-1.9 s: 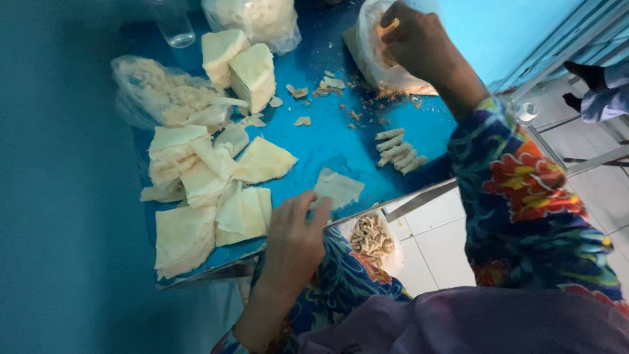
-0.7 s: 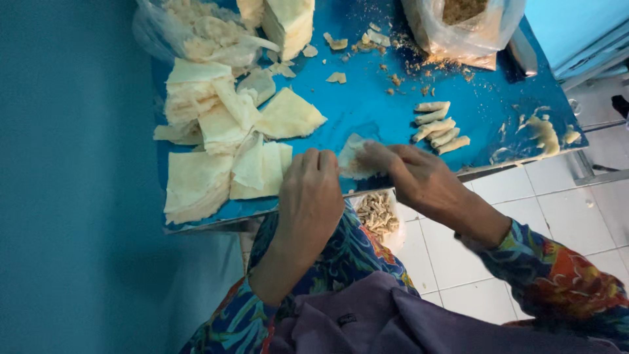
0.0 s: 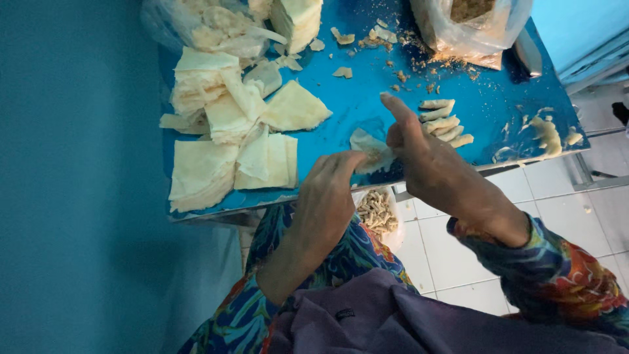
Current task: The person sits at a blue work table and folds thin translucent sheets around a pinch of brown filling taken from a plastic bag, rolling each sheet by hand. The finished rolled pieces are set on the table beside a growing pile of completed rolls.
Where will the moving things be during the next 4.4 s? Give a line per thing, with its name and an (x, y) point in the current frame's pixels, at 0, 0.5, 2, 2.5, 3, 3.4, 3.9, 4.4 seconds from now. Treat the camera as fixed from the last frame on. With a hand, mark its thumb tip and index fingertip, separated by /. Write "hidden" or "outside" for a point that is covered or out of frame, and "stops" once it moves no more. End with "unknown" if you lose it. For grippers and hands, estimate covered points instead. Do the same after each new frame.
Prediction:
thin translucent wrapper sheet: (371, 152) (365, 149) (362, 148) (356, 137) (439, 124) hidden hidden hidden
thin translucent wrapper sheet: hidden hidden hidden hidden hidden hidden (301, 90) (357, 127)
left hand: (345, 181)/(360, 156) (354, 174)/(362, 159) (348, 161)/(350, 151) (361, 147)/(349, 110) (279, 117)/(283, 115) (287, 115)/(282, 114) (286, 101)/(280, 81) (349, 132)/(347, 121)
right hand: (409, 156)/(391, 100) (399, 175)/(374, 116) (381, 156)/(372, 104) (382, 162)/(361, 111) (428, 127)/(452, 80) (411, 127)/(415, 64) (319, 80)/(328, 29) (365, 127)/(387, 65)

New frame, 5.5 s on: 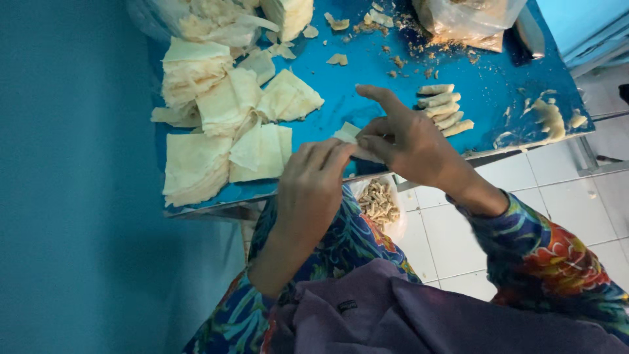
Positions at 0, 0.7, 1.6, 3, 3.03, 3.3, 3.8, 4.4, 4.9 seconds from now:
left hand: (342, 163)/(349, 147) (339, 168)/(345, 153) (349, 179)/(349, 169) (339, 175)/(345, 161) (337, 174)/(345, 161) (333, 178)/(343, 166) (334, 185)/(340, 169) stops
right hand: (365, 144)/(362, 88) (365, 141)/(361, 102) (363, 132)/(359, 91) (427, 140)/(439, 87) (427, 143)/(439, 92) (412, 148)/(426, 99) (359, 168)/(353, 121) (549, 149)/(516, 122) (561, 126)/(533, 131)

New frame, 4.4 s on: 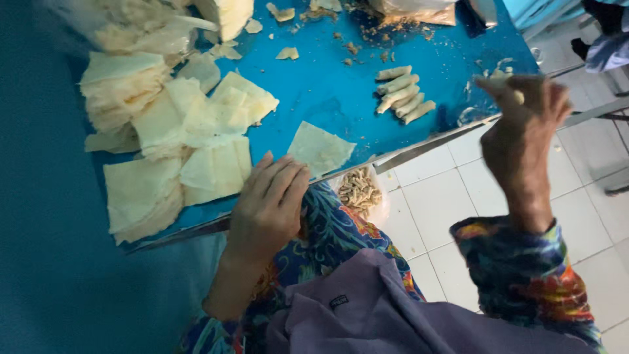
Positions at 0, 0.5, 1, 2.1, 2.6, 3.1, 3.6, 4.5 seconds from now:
left hand: (300, 186)/(306, 170) (300, 187)/(306, 171) (302, 185)/(309, 166) (305, 181)/(309, 161) (290, 159)/(289, 151) (279, 177)/(291, 155) (288, 172)/(294, 161) (286, 168)/(293, 158)
right hand: (510, 116)/(476, 94) (519, 92)/(493, 100) (343, 146)/(300, 126) (359, 125)/(342, 118) unknown

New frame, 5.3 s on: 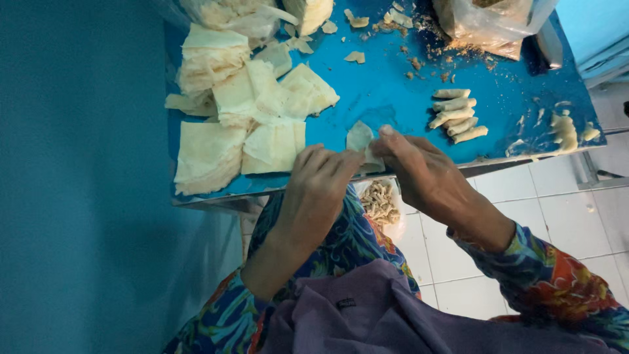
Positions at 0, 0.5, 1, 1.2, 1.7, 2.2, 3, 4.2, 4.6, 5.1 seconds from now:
thin translucent wrapper sheet: (364, 148) (363, 141) (362, 140) (361, 140) (360, 138) (360, 137) (446, 150) hidden (469, 140) (469, 140)
thin translucent wrapper sheet: hidden hidden hidden hidden hidden hidden hidden (379, 141) (370, 146) (377, 156)
left hand: (345, 176)/(359, 152) (350, 158)/(352, 151) (351, 164)/(354, 157) (355, 153)/(354, 150) (351, 158)/(347, 152) (344, 168)/(346, 154) (293, 105)/(293, 101) (365, 131)/(366, 103) (355, 181)/(348, 156) (354, 181)/(347, 154)
right hand: (391, 161)/(387, 128) (379, 165)/(373, 116) (376, 167)/(375, 112) (372, 155)/(366, 87) (370, 154)/(367, 102) (380, 154)/(372, 106) (449, 155)/(476, 105) (440, 119)/(477, 62) (580, 185)/(551, 153) (580, 165)/(537, 155)

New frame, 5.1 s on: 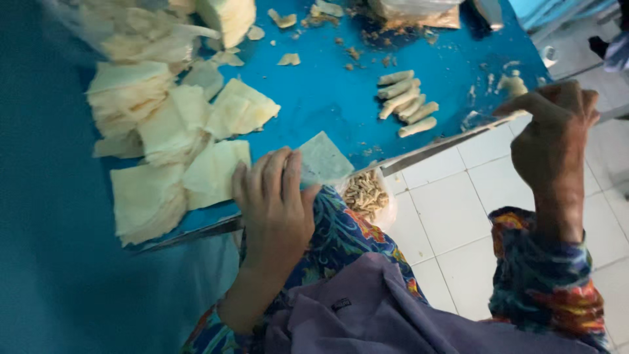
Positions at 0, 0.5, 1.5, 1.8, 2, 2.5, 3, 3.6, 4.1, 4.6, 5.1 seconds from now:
torn wrapper scrap: (202, 78) (202, 78) (202, 78) (202, 78) (202, 71) (256, 41) (269, 99) (291, 83) (227, 32) (166, 47) (166, 47)
left hand: (317, 184)/(303, 158) (327, 186)/(328, 167) (322, 186)/(327, 166) (344, 181)/(337, 153) (344, 180)/(339, 150) (239, 134)/(223, 99) (236, 69)/(251, 64) (257, 68)/(274, 83) (205, 90)/(225, 97) (227, 95)/(227, 94) (286, 127)/(288, 123)
right hand: (541, 120)/(498, 118) (375, 140)/(328, 133) (332, 68)/(305, 32) (269, 55)/(236, 30) (233, 73)/(205, 41) (276, 12)/outside (289, 88)/(258, 33) (291, 67)/(266, 24) (217, 21)/outside (183, 15)/outside (317, 121)/(305, 43)

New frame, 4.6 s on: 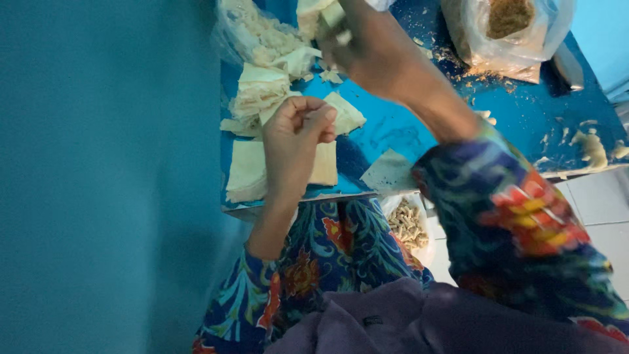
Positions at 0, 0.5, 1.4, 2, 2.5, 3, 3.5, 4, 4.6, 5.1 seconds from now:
small wrapper strip: hidden (385, 136) (391, 179) (391, 179) (391, 179) hidden hidden hidden hidden hidden
left hand: (328, 107)/(327, 107) (370, 141)/(370, 139) (364, 181)/(360, 176) (355, 187)/(361, 175) (364, 190)/(370, 179) (372, 186)/(371, 180) (375, 187)/(373, 183) (369, 194)/(377, 179) (380, 199)/(387, 185) (378, 193)/(386, 174)
right hand: (321, 42)/outside (398, 141)/(401, 77) (531, 57)/(554, 28) unknown

